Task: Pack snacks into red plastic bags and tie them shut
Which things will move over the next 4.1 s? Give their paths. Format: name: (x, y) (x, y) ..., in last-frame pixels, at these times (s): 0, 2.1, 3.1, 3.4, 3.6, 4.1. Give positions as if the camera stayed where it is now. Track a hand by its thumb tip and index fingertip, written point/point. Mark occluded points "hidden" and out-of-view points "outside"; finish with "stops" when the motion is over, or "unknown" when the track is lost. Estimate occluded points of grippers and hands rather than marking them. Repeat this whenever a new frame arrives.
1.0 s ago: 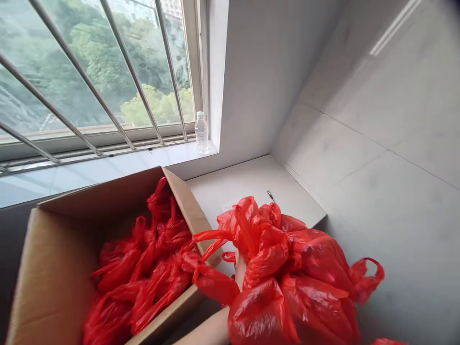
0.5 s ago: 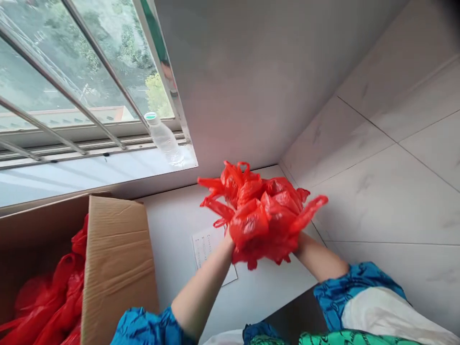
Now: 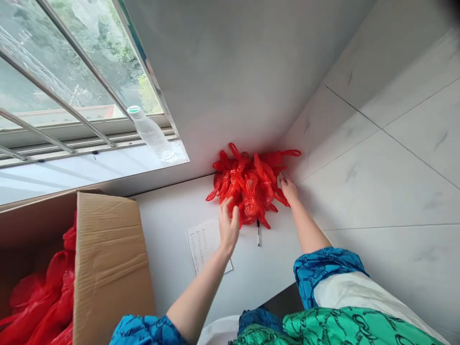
bunch of red plastic bags: (249, 184) (254, 202) stops
red plastic bag with snacks: hidden hidden (215, 284) (217, 271) (218, 276) (215, 278)
left hand: (236, 207)/(233, 199) (229, 300)/(232, 299) (202, 296)/(202, 287) (210, 274)/(212, 274) (210, 284)/(209, 288) (210, 289)/(210, 282)

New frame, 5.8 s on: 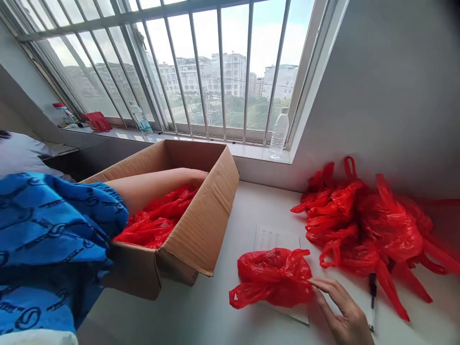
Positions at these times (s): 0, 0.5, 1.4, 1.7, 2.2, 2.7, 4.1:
red plastic bag with snacks: (275, 278) (283, 271) (280, 269) (284, 275) (278, 278) (287, 282) (301, 266)
right hand: (318, 293)/(311, 282) (318, 286)/(312, 278) (290, 279)/(296, 285) (299, 267)/(300, 270) (279, 281)/(285, 251) (300, 285)/(299, 282) (350, 271)/(345, 269)

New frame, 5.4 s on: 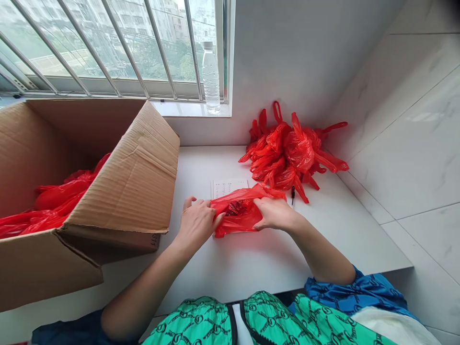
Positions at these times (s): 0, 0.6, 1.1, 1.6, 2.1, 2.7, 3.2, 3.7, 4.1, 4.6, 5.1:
left hand: (224, 211)/(211, 225) (225, 219)/(224, 195) (228, 219)/(229, 203) (230, 206)/(227, 213) (226, 217)/(223, 219) (225, 227)/(221, 225) (225, 218)/(220, 212) (218, 217)/(220, 219) (215, 230)/(222, 226) (213, 215)/(214, 202) (205, 222)/(200, 198)
right hand: (257, 228)/(257, 213) (256, 206)/(251, 197) (250, 205)/(243, 201) (241, 196)/(236, 198) (248, 201)/(243, 195) (237, 216)/(232, 206) (237, 205)/(235, 214) (240, 205)/(246, 211) (228, 223)/(234, 220) (272, 214)/(272, 209) (286, 199)/(288, 198)

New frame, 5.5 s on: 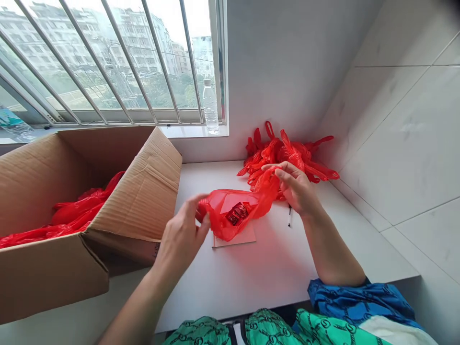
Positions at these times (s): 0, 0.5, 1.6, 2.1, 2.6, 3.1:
red plastic bag with snacks: (234, 212) (229, 202) (227, 208) (228, 215) (229, 223) (229, 223)
left hand: (205, 212)/(205, 194) (227, 170)/(222, 156) (219, 175)/(225, 175) (205, 196)/(200, 186) (228, 214)/(230, 201) (229, 217)/(228, 203)
right hand: (275, 170)/(274, 176) (223, 182)/(226, 158) (234, 197)/(234, 198) (266, 218)/(262, 200) (230, 220)/(229, 199) (229, 222)/(229, 204)

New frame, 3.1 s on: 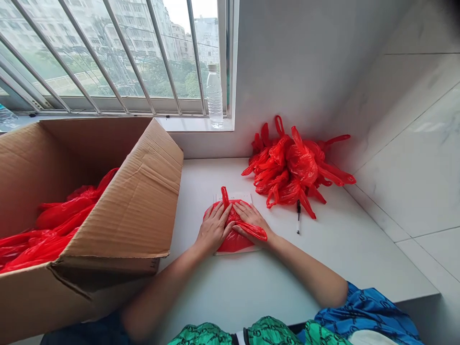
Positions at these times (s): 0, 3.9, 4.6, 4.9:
red plastic bag with snacks: hidden (295, 153) (230, 230) (235, 228)
left hand: (233, 222)/(232, 206) (201, 294)/(227, 300) (216, 208)/(217, 198) (232, 224)/(230, 228)
right hand: (233, 227)/(233, 207) (303, 150)/(303, 148) (247, 220)/(247, 217) (241, 224)/(240, 221)

